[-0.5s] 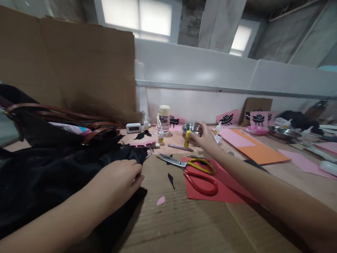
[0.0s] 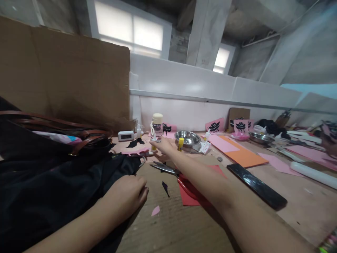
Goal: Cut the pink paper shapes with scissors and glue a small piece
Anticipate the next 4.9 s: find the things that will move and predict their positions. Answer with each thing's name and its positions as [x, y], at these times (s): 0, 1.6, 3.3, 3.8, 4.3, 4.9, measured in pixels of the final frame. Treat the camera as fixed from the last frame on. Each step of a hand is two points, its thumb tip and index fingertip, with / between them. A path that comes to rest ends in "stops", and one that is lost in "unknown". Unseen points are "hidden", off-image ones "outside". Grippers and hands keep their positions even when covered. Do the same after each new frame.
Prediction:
white glue bottle with yellow label: [154, 146] [180, 165] [172, 171] [176, 172] [179, 171] [177, 173]
small pink paper petal: [155, 211] [155, 211] [155, 211] [155, 211] [155, 211] [163, 212]
left hand: [144, 186]/[140, 194] [169, 221]/[169, 194] unknown
right hand: [152, 143]/[153, 141] [178, 150]/[179, 161] [175, 156]/[174, 168] [174, 157]/[173, 170] [176, 157]/[174, 170] [177, 164]/[175, 178]

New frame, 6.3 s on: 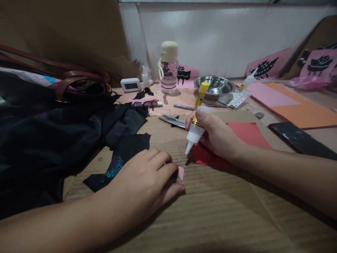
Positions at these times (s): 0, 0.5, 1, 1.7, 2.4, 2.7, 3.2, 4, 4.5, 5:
white glue bottle with yellow label: [197, 127] [198, 128] [197, 128] [198, 128] [203, 151] [196, 156] [193, 154] [195, 152] [195, 145] [197, 151]
small pink paper petal: [181, 173] [184, 173] [183, 173] [180, 175] [176, 179] [170, 180] stops
left hand: [182, 184]/[178, 175] [176, 189]/[186, 189] [178, 188]/[181, 179] [178, 214]/[189, 198] [168, 216]/[178, 193] [166, 214]/[177, 187] [169, 208]/[178, 185] [170, 206]/[177, 185] [170, 204]/[177, 184] [175, 207]/[176, 185]
right hand: [195, 107]/[189, 129] [194, 108]/[189, 130] [193, 109]/[189, 131] [193, 109]/[188, 129] [191, 157]/[190, 157] [183, 165]/[183, 166] [182, 158]/[184, 166] [180, 167]/[181, 159] [180, 158]/[185, 141] [189, 157]/[187, 163]

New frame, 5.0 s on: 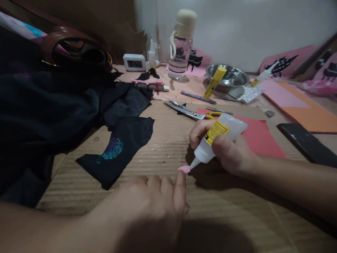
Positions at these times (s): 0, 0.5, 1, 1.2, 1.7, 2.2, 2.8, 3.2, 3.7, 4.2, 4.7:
white glue bottle with yellow label: [219, 138] [217, 139] [213, 142] [213, 142] [208, 142] [208, 143] [209, 146] stops
right hand: [213, 143]/[199, 152] [202, 155]/[190, 145] [209, 149]/[196, 152] [210, 140]/[196, 151] [196, 142]/[197, 155] [195, 141]/[199, 154] [192, 150]/[198, 160] [192, 157]/[198, 163] [190, 160]/[198, 166] [189, 159]/[201, 164] [187, 162]/[203, 166]

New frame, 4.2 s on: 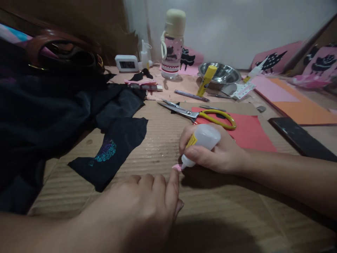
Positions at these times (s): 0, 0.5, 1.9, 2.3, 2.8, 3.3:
left hand: [170, 196]/[174, 175] [170, 196]/[174, 175] [170, 195]/[173, 175] [171, 195]/[173, 174] [168, 198]/[175, 181] [170, 199]/[172, 187]
right hand: [177, 156]/[193, 161] [177, 159]/[194, 162] [176, 157]/[194, 161] [175, 157]/[193, 160] [175, 157]/[193, 160] [174, 165]/[190, 160]

